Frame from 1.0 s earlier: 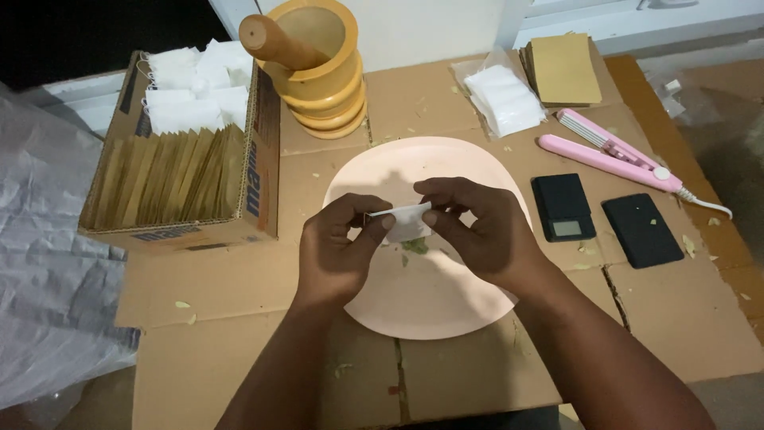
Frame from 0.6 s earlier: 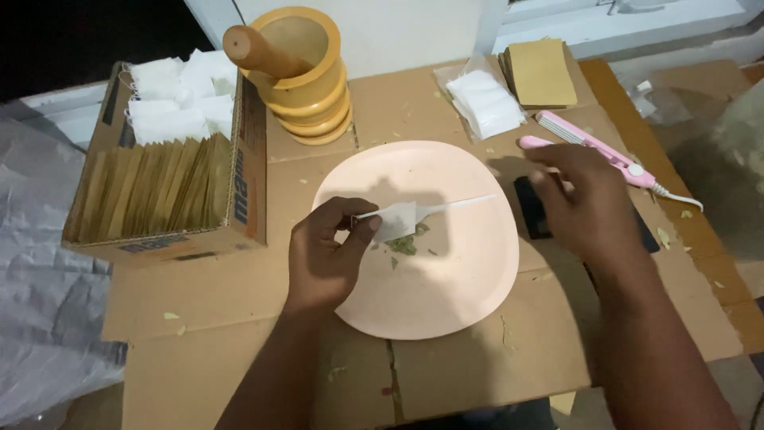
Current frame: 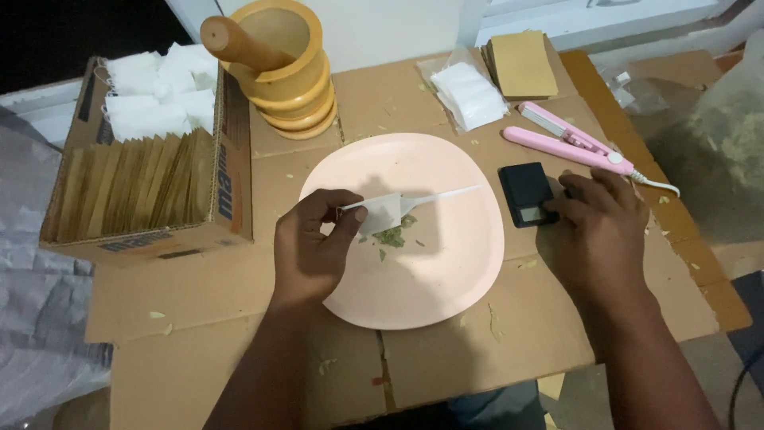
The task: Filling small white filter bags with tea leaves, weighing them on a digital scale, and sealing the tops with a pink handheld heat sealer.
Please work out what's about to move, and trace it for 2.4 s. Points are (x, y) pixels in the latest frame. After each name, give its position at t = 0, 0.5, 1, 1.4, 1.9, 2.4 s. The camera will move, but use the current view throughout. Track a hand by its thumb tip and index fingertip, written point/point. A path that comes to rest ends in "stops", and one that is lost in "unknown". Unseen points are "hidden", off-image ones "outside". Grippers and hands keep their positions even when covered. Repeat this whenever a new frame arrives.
right hand: (564, 224)/(545, 200) (577, 195)/(561, 179) (552, 158)/(533, 145) (559, 169)/(539, 158) (599, 150)/(583, 142) (594, 152)/(583, 134)

